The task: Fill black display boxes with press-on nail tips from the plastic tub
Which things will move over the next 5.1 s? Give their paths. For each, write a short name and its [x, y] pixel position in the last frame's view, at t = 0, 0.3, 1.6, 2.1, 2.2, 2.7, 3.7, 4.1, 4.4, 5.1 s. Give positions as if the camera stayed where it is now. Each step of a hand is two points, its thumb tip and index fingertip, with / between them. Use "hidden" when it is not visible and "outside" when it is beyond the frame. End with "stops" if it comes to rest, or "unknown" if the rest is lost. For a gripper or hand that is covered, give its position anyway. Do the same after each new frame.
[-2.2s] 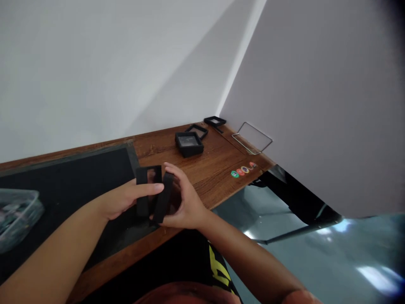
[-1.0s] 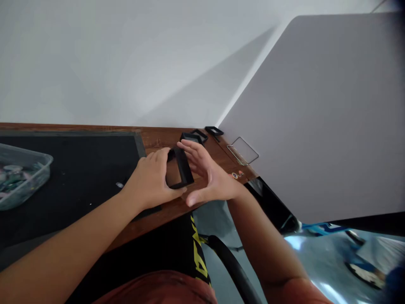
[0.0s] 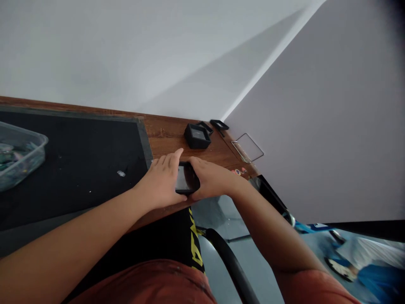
black display box with clear window: [185, 178] [219, 135] hidden [200, 129] stops
black display box with clear window: [204, 128] hidden hidden [130, 146] [133, 148] [143, 148] [144, 133] [144, 132] [141, 140] [148, 141]
left hand: [185, 196]/[183, 150] [188, 185]/[179, 140] [161, 129]/[133, 97] [139, 160]/[119, 115] [141, 161]/[125, 116] [142, 164]/[141, 119] unknown
right hand: [190, 198]/[186, 174] [214, 156]/[218, 129] unknown

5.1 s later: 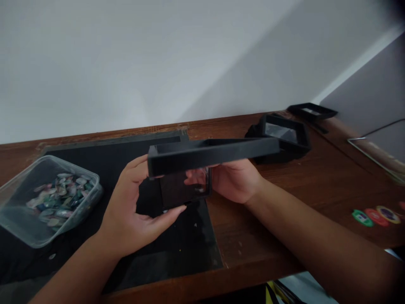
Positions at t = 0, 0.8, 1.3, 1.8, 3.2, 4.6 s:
black display box with clear window: [193, 167] [199, 169] [205, 174] [206, 174] [200, 170] [195, 173]
left hand: [176, 201]/[163, 170] [176, 203]/[164, 179] [173, 197]/[164, 179] [174, 199]/[167, 179] [171, 195]/[163, 176] [170, 196]/[159, 174]

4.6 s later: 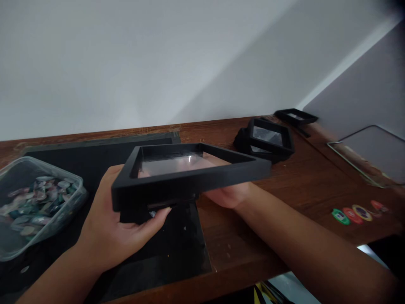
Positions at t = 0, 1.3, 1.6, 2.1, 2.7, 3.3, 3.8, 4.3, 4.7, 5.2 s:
black display box with clear window: [184, 176] [185, 178] [180, 175] [179, 172] [162, 156] [167, 164] stops
left hand: [159, 199]/[148, 176] [165, 200]/[157, 177] [164, 199]/[155, 178] [164, 201]/[156, 178] [163, 194]/[146, 170] [168, 199]/[154, 176] [168, 202]/[154, 177] stops
right hand: [183, 168]/[187, 167] [185, 165]/[182, 166] [186, 165]/[184, 165] [190, 173]/[191, 170] [177, 171]/[185, 159] [179, 176]/[175, 172] [180, 179]/[177, 175] [180, 179]/[178, 177] [180, 179]/[177, 174] [180, 179]/[180, 180]

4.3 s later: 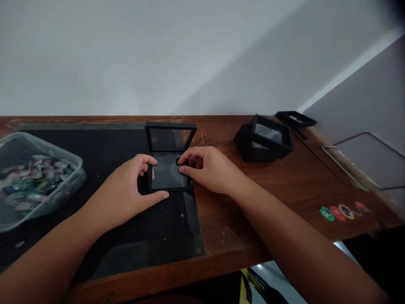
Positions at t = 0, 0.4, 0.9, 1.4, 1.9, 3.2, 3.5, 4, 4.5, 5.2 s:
left hand: [168, 190]/[154, 166] [168, 190]/[155, 165] [168, 191]/[154, 166] [164, 186]/[150, 161] [165, 184]/[152, 159] [159, 174]/[156, 162] [158, 174]/[153, 167] [157, 179]/[157, 158] stops
right hand: [180, 169]/[178, 167] [180, 168]/[177, 163] [181, 169]/[180, 169] [178, 164]/[188, 149] [181, 160]/[179, 155] [177, 157]/[177, 155] [176, 160]/[180, 153] [181, 157]/[183, 152] stops

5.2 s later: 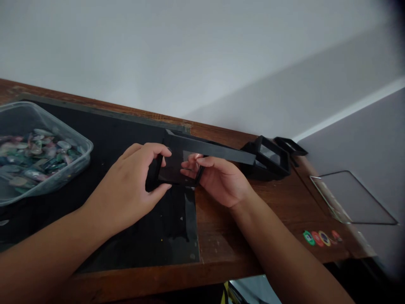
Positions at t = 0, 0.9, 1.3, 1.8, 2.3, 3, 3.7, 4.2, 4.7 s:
black display box with clear window: [187, 157] [164, 151] [167, 146] [164, 153] [159, 160] stops
left hand: [162, 179]/[168, 157] [165, 166]/[174, 149] [169, 170]/[177, 153] [175, 179]/[179, 165] [173, 175]/[175, 169] [176, 175]/[175, 174] stops
right hand: [197, 160]/[196, 157] [188, 161]/[181, 159] [192, 157]/[186, 153] [187, 164]/[182, 163] [184, 171]/[180, 167] [180, 184]/[182, 173] [179, 185]/[182, 173] stops

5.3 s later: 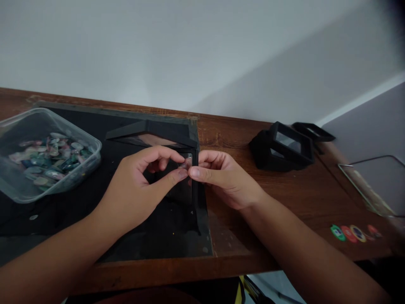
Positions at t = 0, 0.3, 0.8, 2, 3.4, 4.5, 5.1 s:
black display box with clear window: [167, 154] [168, 154] [168, 153] [165, 162] [176, 161] [178, 162] [173, 161]
left hand: [184, 168]/[184, 165] [184, 169]/[183, 168] [184, 169]/[185, 166] [184, 168]/[185, 166] [190, 176]/[194, 173] [194, 180]/[197, 170] [188, 175]/[190, 169]
right hand: [185, 179]/[189, 167] [186, 183]/[194, 169] [186, 177]/[194, 169] [187, 183]/[190, 167] [194, 198]/[197, 173] [199, 194]/[193, 187] [189, 182]/[189, 177]

